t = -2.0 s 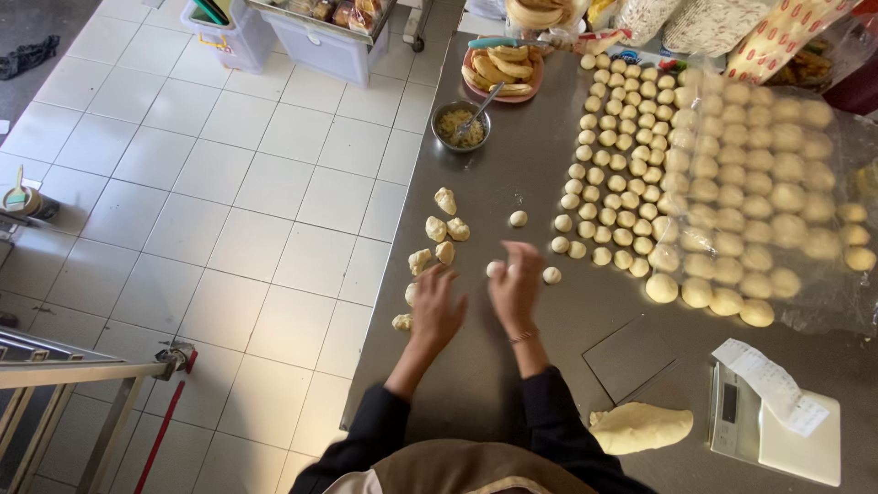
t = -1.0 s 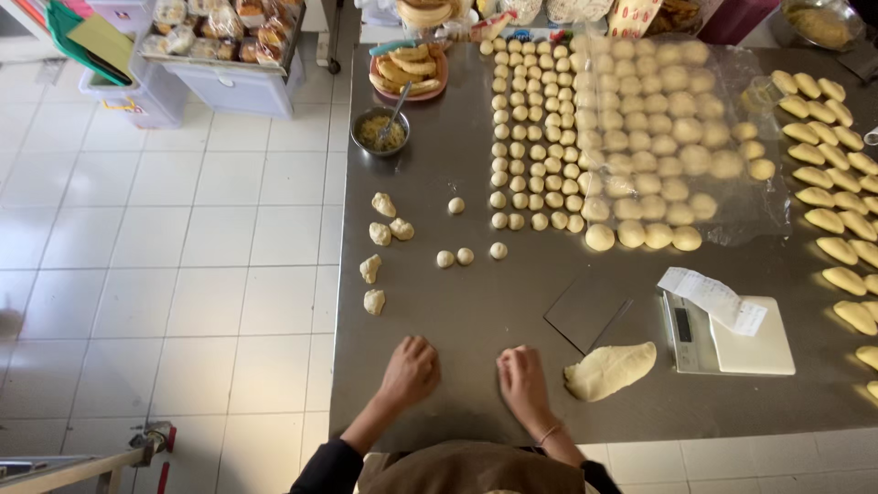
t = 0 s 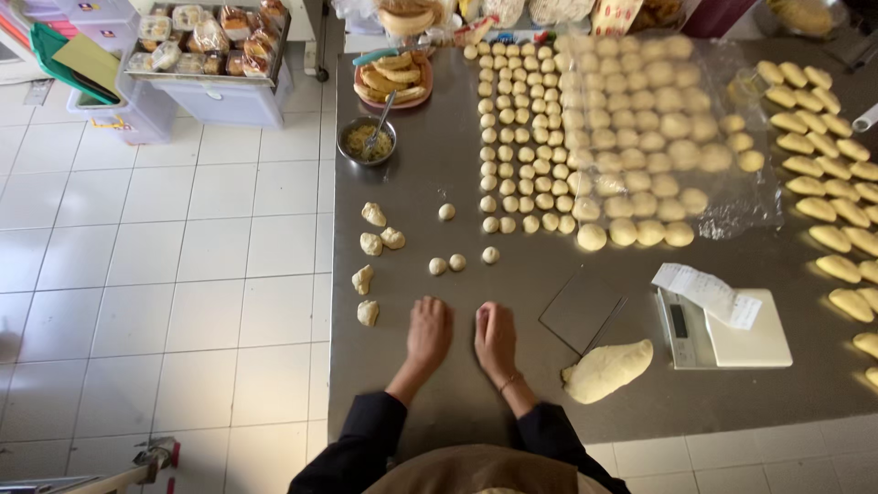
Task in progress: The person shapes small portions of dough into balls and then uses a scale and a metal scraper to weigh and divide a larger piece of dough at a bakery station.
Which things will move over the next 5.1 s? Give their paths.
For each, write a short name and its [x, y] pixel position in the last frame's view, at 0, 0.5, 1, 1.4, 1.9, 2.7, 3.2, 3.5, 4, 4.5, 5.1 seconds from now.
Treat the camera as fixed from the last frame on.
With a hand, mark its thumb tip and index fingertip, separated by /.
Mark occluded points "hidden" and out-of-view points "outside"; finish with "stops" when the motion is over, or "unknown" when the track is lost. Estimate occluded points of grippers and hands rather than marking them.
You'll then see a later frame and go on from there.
small dough portion: [392, 237] [392, 237] [392, 237] [392, 237] [392, 237] [392, 237] [392, 237] [392, 237] [482, 298] [515, 382] [495, 300]
small dough portion: [490, 318] [486, 356] [520, 348] [519, 353] [511, 312] [496, 301] [493, 280] [467, 228] stops
small dough portion: [362, 279] [362, 279] [362, 279] [362, 279] [362, 279] [362, 279] [362, 279] [362, 279] [418, 308] [420, 362] [426, 306]
small dough portion: [432, 314] [436, 349] [411, 342] [408, 344] [422, 305] [424, 301] [438, 285] [437, 237] stops
left hand: [450, 319]/[445, 318] [455, 349]/[449, 353] [432, 334]/[424, 346] [427, 340]/[422, 347] [442, 313]/[439, 317] [444, 305]/[438, 311] [448, 302]/[440, 289] [433, 252]/[420, 234] [425, 325]/[416, 317] [448, 366]/[442, 364] [444, 300]/[439, 306]
right hand: [479, 321]/[485, 317] [472, 356]/[474, 348] [505, 339]/[505, 339] [502, 349]/[504, 346] [494, 319]/[502, 310] [493, 309]/[497, 303] [492, 298]/[504, 278] [457, 233]/[468, 223] [488, 302]/[490, 292] [500, 388]/[502, 379] [487, 293]/[490, 294]

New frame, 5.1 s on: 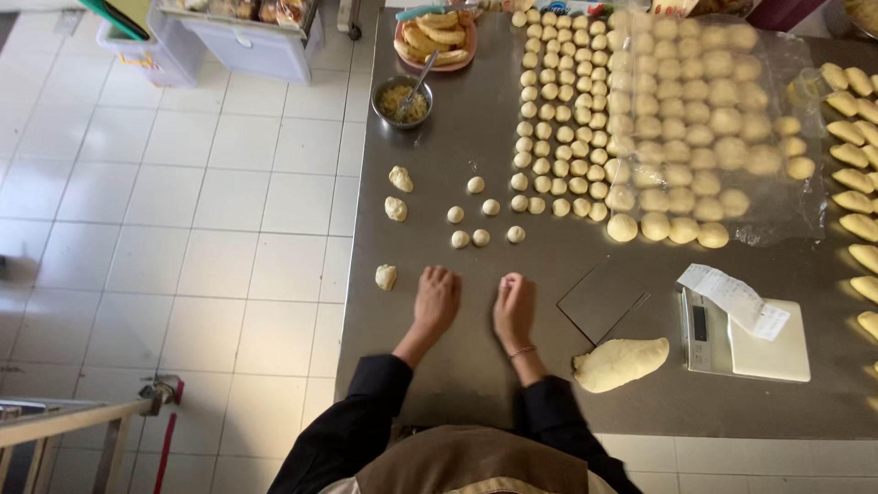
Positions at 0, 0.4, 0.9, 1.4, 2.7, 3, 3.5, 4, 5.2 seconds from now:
small dough portion: [395, 209] [395, 209] [395, 209] [395, 209] [395, 209] [395, 209] [408, 226] [488, 303] [504, 327]
small dough portion: [510, 285] [508, 284] [494, 345] [534, 349] [507, 334] [504, 256] [509, 263] stops
small dough portion: [439, 284] [445, 281] [456, 329] [430, 330] [444, 312] [447, 251] stops
small dough portion: [386, 277] [386, 277] [386, 277] [386, 277] [386, 277] [386, 277] [423, 306] [440, 305] [454, 318]
left hand: [458, 279]/[452, 285] [467, 284]/[461, 289] [478, 328]/[470, 333] [452, 323]/[443, 336] [455, 325]/[439, 301] [455, 270]/[442, 240] [431, 307]/[422, 297] [468, 313]/[454, 314] [467, 315]/[458, 323]
right hand: [503, 276]/[505, 278] [495, 291]/[501, 290] [486, 350]/[489, 338] [521, 345]/[522, 337] [501, 344]/[510, 325] [495, 271]/[517, 242] [412, 231]/[406, 223] [476, 304]/[482, 298] [491, 326]/[497, 318]

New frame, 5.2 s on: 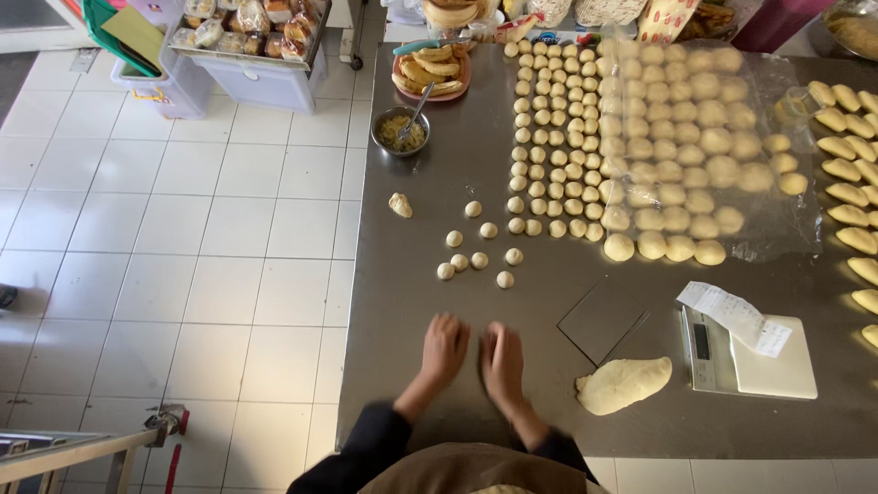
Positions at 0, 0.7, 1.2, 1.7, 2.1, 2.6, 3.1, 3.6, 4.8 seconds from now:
small dough portion: [401, 204] [401, 204] [401, 204] [401, 204] [401, 204] [401, 204] [401, 204] [413, 194] [496, 316]
small dough portion: [497, 340] [515, 320] [484, 345] [492, 372] [502, 365] [523, 329] [482, 287] hidden [438, 225]
small dough portion: [447, 332] [431, 314] [442, 338] [406, 351] [412, 345] [415, 317] [442, 339] [438, 259] [425, 263]
left hand: [460, 328]/[451, 337] [446, 313]/[442, 321] [458, 330]/[451, 339] [424, 345]/[421, 348] [435, 329]/[428, 335] [433, 307]/[430, 313] [451, 339]/[440, 321] [449, 265]/[437, 249] [426, 258]/[424, 257]
right hand: [484, 339]/[490, 331] [500, 327]/[507, 320] [477, 347]/[480, 333] [481, 359]/[480, 349] [484, 354]/[488, 348] [512, 326]/[516, 320] [475, 293]/[486, 270] [413, 202]/[413, 196] [484, 321]/[493, 316]

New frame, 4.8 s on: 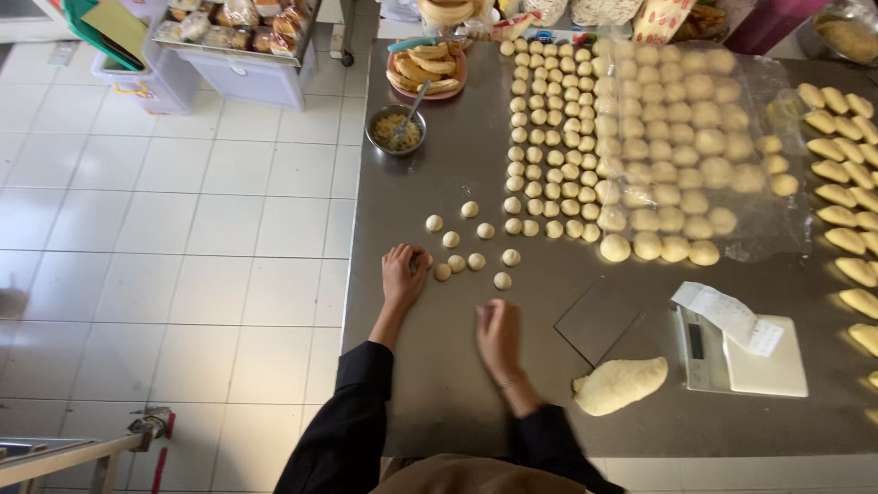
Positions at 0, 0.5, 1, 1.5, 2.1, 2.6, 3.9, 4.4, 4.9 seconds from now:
small dough portion: [494, 316] [486, 378] [517, 353] [486, 340] [495, 355] [493, 366] [512, 54] stops
small dough portion: [423, 261] [423, 261] [424, 261] [421, 260] [422, 257] [425, 255] [430, 244] [482, 109] [510, 75]
small dough ball: [469, 209] [469, 209] [469, 209] [469, 209] [469, 209] [469, 209] [472, 193] [516, 67] [511, 68]
left hand: [424, 255]/[422, 254] [425, 256]/[422, 256] [428, 254]/[423, 256] [422, 255]/[420, 257] [424, 250]/[420, 252] [426, 252]/[423, 252] [435, 253]/[423, 240] [485, 116]/[475, 107] [511, 83]/[509, 75]
right hand: [480, 320]/[490, 314] [470, 370]/[476, 365] [500, 343]/[506, 340] [478, 333]/[485, 329] [482, 371]/[502, 341] [484, 378]/[491, 361] [473, 227]/[466, 209] [518, 74]/[525, 66] [524, 82]/[525, 78]

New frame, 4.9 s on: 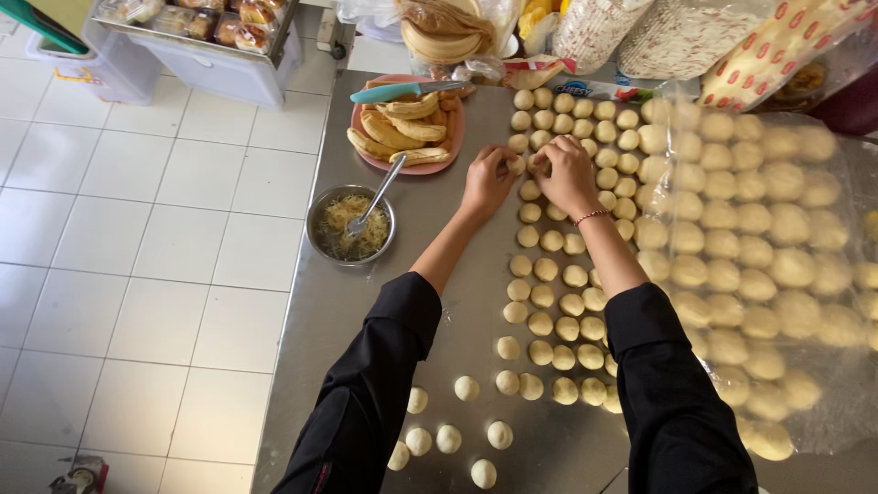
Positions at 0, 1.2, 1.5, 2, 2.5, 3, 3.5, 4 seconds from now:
small dough portion: hidden [486, 233] [497, 207] [507, 230] stops
small dough portion: [466, 388] [509, 193] [508, 200] stops
small dough portion: [398, 456] [398, 456] [398, 456] [398, 456] [398, 456] [398, 456] [402, 440] [424, 418]
small dough portion: [417, 399] [417, 399] [417, 399] [417, 399] [426, 399] [493, 271] [498, 288] [498, 288]
small dough ball: [418, 440] [418, 440] [418, 440] [418, 440] [418, 440] [418, 440] [426, 429] [444, 416]
small dough ball: [449, 439] [449, 439] [449, 439] [449, 439] [449, 439] [449, 439] [455, 430] [494, 304]
small dough ball: [499, 435] [499, 435] [499, 435] [496, 441] [499, 380] [504, 259] stops
left hand: [518, 170]/[515, 159] [491, 241]/[480, 222] [495, 220]/[503, 201] [435, 381]/[446, 349] [423, 417]/[432, 393] [498, 279]/[497, 261] [425, 436]/[424, 390] [439, 435]/[433, 414]
right hand: [537, 166]/[538, 162] [505, 197]/[520, 191] [522, 194]/[526, 187] [502, 445]/[482, 417] [504, 388]/[496, 373] [522, 254]/[521, 245] [465, 479]/[456, 430] [485, 310]/[496, 302]

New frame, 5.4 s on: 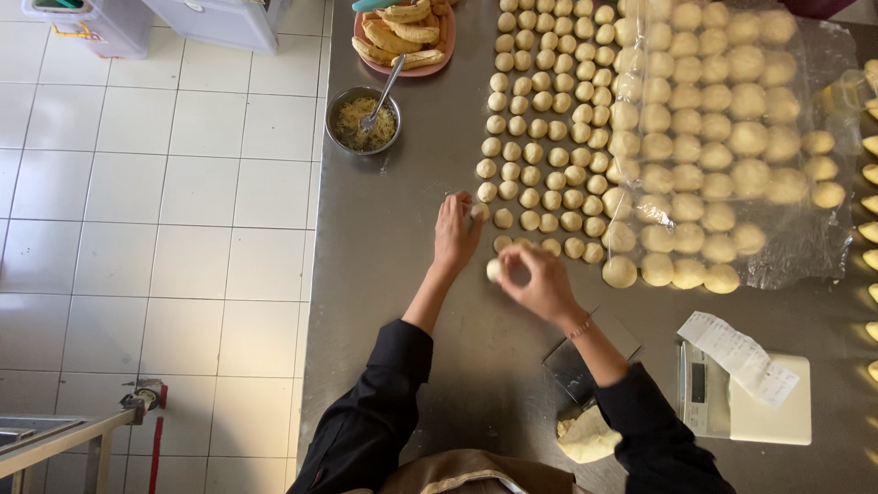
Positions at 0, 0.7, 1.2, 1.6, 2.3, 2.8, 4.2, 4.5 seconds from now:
small dough portion: [495, 270] [475, 251] stops
clear plastic sheet: [727, 137] [727, 137] [715, 146] [721, 132] [626, 154] [601, 190] stops
large piece of dough: [587, 436] [587, 436] [587, 436] [587, 436] [587, 436] [587, 436] outside [392, 442]
digital kitchen scale: [745, 394] [745, 394] [745, 394] [745, 394] [745, 394] [745, 394] [844, 437] [551, 389]
left hand: [484, 213]/[474, 201] [478, 233]/[453, 191] [405, 282]/[366, 256] [427, 284]/[392, 257] [454, 284]/[419, 252] [485, 259]/[441, 238] outside/[437, 491] [435, 457]/[422, 452]
right hand: [492, 280]/[496, 268] [747, 237]/[805, 246] [783, 199]/[805, 228] [794, 195]/[786, 203] [395, 296]/[361, 283] [689, 440]/[712, 425] outside [596, 370]/[597, 370]

